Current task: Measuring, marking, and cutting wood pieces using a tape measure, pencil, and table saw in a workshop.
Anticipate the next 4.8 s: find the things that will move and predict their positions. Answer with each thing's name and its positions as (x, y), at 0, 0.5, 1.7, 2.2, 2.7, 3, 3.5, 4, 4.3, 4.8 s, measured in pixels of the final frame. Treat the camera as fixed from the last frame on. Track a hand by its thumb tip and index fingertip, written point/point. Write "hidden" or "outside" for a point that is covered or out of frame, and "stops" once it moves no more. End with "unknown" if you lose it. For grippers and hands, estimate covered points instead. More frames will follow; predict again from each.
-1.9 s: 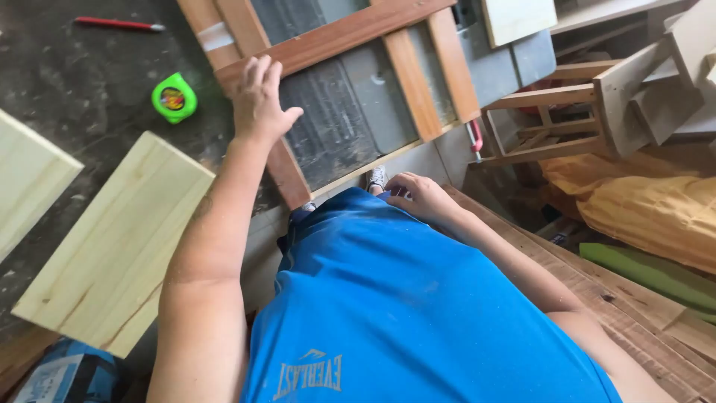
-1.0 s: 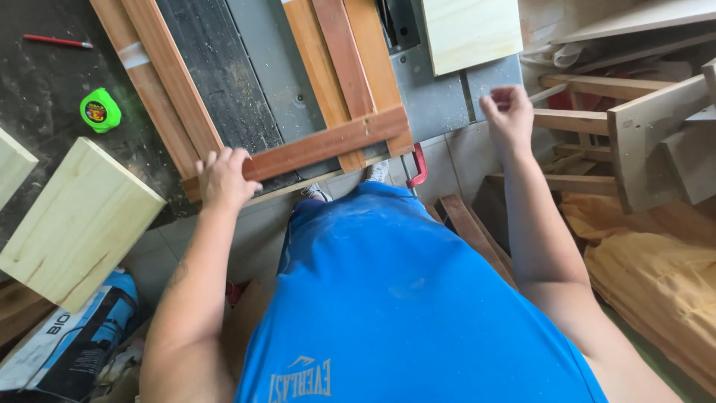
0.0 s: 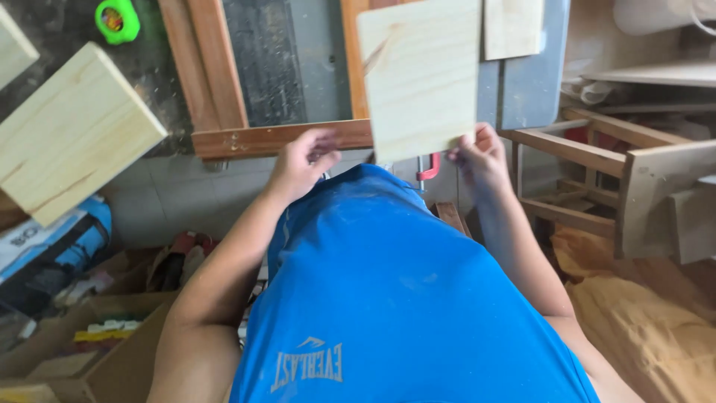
small pale board with brown knot streak: (421, 76) (271, 105) (226, 77) (200, 69) stops
green tape measure: (116, 20) hidden hidden (184, 71) (157, 165) (164, 165) (179, 134) (274, 37) (274, 32) (269, 28)
red pencil: hidden hidden hidden hidden hidden hidden (172, 121) (172, 40) (173, 39) (168, 43)
left hand: (341, 153)/(335, 134) (234, 125)/(233, 107) unknown
right hand: (463, 133)/(463, 132) (320, 148)/(319, 128) (252, 121)/(264, 104) (169, 73)/(179, 59) (138, 176)/(154, 167) (144, 184)/(167, 163) (147, 147)/(176, 129) (251, 36)/(260, 46) (258, 31)/(261, 37) (256, 28)/(258, 40)

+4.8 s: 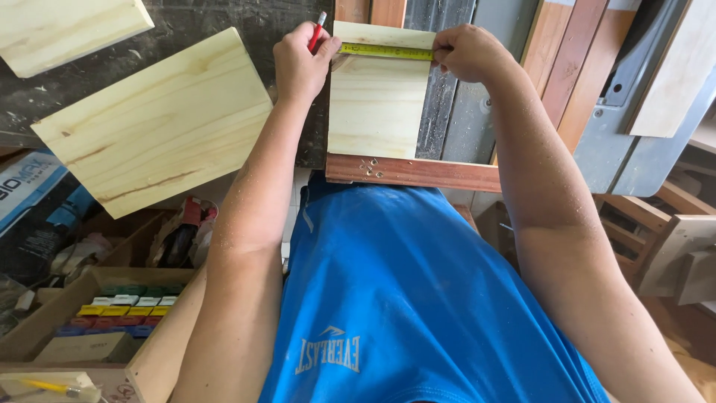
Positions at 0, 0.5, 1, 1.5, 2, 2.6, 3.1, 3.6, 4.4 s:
red pencil: (315, 35) (317, 32) (293, 15) (367, 27) (330, 7) (370, 27) stops
left hand: (335, 39)/(326, 51) (336, 36)/(328, 49) outside/(330, 12) (387, 26)/(389, 32) outside/(363, 4) (391, 29)/(392, 35) (395, 25)/(390, 34) stops

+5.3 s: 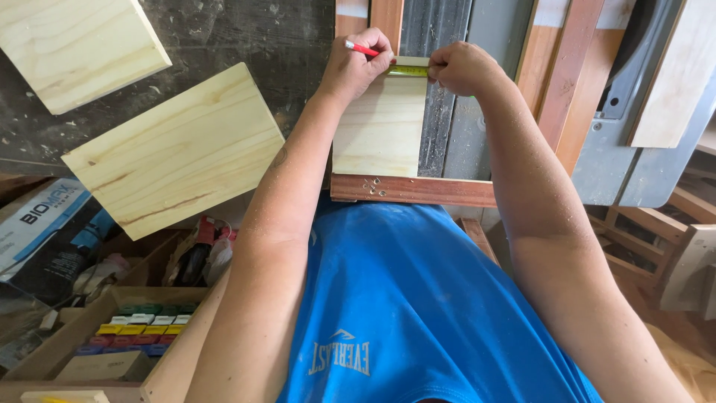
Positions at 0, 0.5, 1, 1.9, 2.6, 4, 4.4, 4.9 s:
green tape measure: (446, 72) (437, 142) (431, 166) (433, 168) (433, 167) (438, 202) (398, 187) (294, 115)
red pencil: (368, 52) (291, 88) (325, 146) (363, 159) (364, 160) (266, 84) (269, 70) (269, 70)
left hand: (392, 55)/(388, 63) (317, 78)/(319, 84) (351, 143)/(349, 148) (382, 161)/(379, 164) (382, 159)/(381, 162) (283, 88)/(276, 102) (337, 117)/(316, 107) (305, 117)/(289, 108)
right hand: (437, 72)/(433, 84) (428, 141)/(430, 151) (421, 166)/(419, 169) (419, 167)/(417, 165) (420, 165)/(417, 164) (403, 174)/(411, 191) (399, 142)/(393, 157) (404, 153)/(427, 140)

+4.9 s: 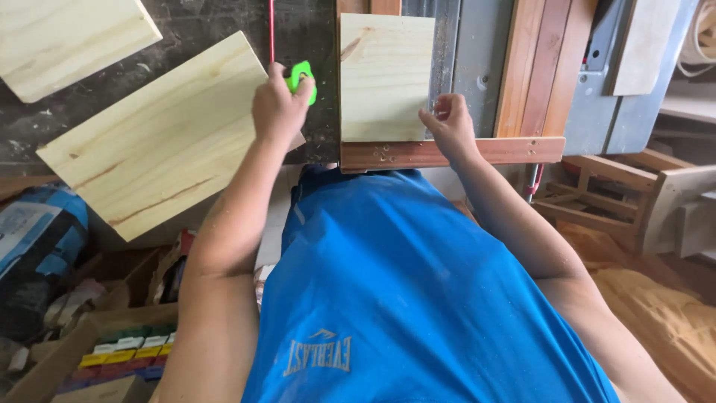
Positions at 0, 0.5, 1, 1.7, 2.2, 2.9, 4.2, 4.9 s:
reddish wooden saw sled with crossbar: (450, 153) (450, 153) (450, 153) (450, 153) (463, 153) (466, 161) (452, 190) (463, 193)
small pale board with brown knot streak: (386, 78) (407, 82) (453, 95) (494, 119) (434, 95) (434, 134) (498, 114) (537, 121)
green tape measure: (301, 83) (331, 95) (316, 103) stops
left hand: (314, 83)/(295, 77) (366, 98)/(344, 70) (435, 120)/(411, 108) (418, 97)/(406, 81) (430, 105)/(412, 83) (425, 138)/(412, 125) (493, 119)/(476, 104) (528, 131)/(508, 120)
right hand: (416, 112)/(435, 100) (441, 131)/(438, 126) (493, 137)/(485, 128) (532, 161)/(521, 152) (484, 168)/(487, 139) (497, 177)/(493, 153) (510, 202)/(519, 181) (531, 197)/(538, 184)

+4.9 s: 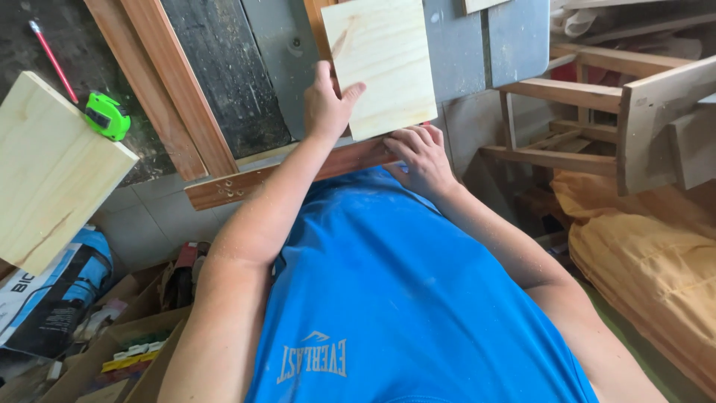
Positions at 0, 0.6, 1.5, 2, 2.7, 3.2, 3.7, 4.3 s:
reddish wooden saw sled with crossbar: (315, 168) (308, 167) (309, 167) (310, 166) (307, 168) (305, 161) (305, 157) (300, 155)
small pale board with brown knot streak: (380, 65) (388, 66) (395, 68) (396, 61) (399, 62) (401, 51) (403, 48) (401, 44)
left hand: (363, 81)/(336, 74) (390, 169)/(379, 88) (382, 164)/(389, 98) (380, 160)/(388, 101) (377, 158)/(392, 98) (378, 150)/(397, 87) (377, 154)/(397, 86) (369, 151)/(394, 82)
right hand: (385, 157)/(384, 141) (422, 120)/(448, 93) (431, 125)/(439, 89) (398, 167)/(385, 117) (398, 161)/(384, 123) (396, 154)/(387, 115) (398, 146)/(386, 113) (404, 141)/(383, 113)

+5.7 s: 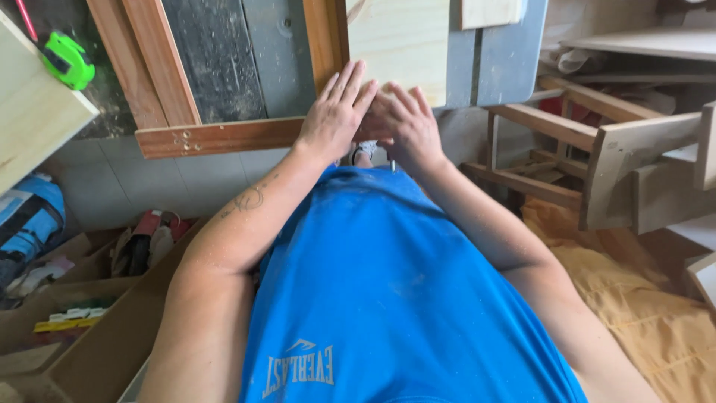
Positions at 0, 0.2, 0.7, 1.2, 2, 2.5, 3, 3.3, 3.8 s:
reddish wooden saw sled with crossbar: (271, 133) (263, 133) (262, 130) (273, 116) (263, 111) (260, 103) (255, 88) (253, 83) (246, 65)
small pale board with brown knot streak: (397, 41) (395, 44) (397, 29) (399, 19) (396, 8) outside outside outside outside
left hand: (347, 129)/(375, 82) (355, 123)/(374, 80) (348, 124)/(374, 77) (350, 116)/(381, 60) (350, 112)/(374, 52) (362, 117)/(373, 40) (355, 103)/(373, 29) (360, 97)/(374, 17) (357, 82)/outside
right hand: (378, 138)/(367, 102) (371, 138)/(364, 99) (372, 133)/(369, 103) (376, 125)/(372, 91) (374, 119)/(372, 88) (375, 112)/(372, 80) (374, 99)/(368, 67) (379, 81)/(366, 34) (385, 54)/(375, 22)

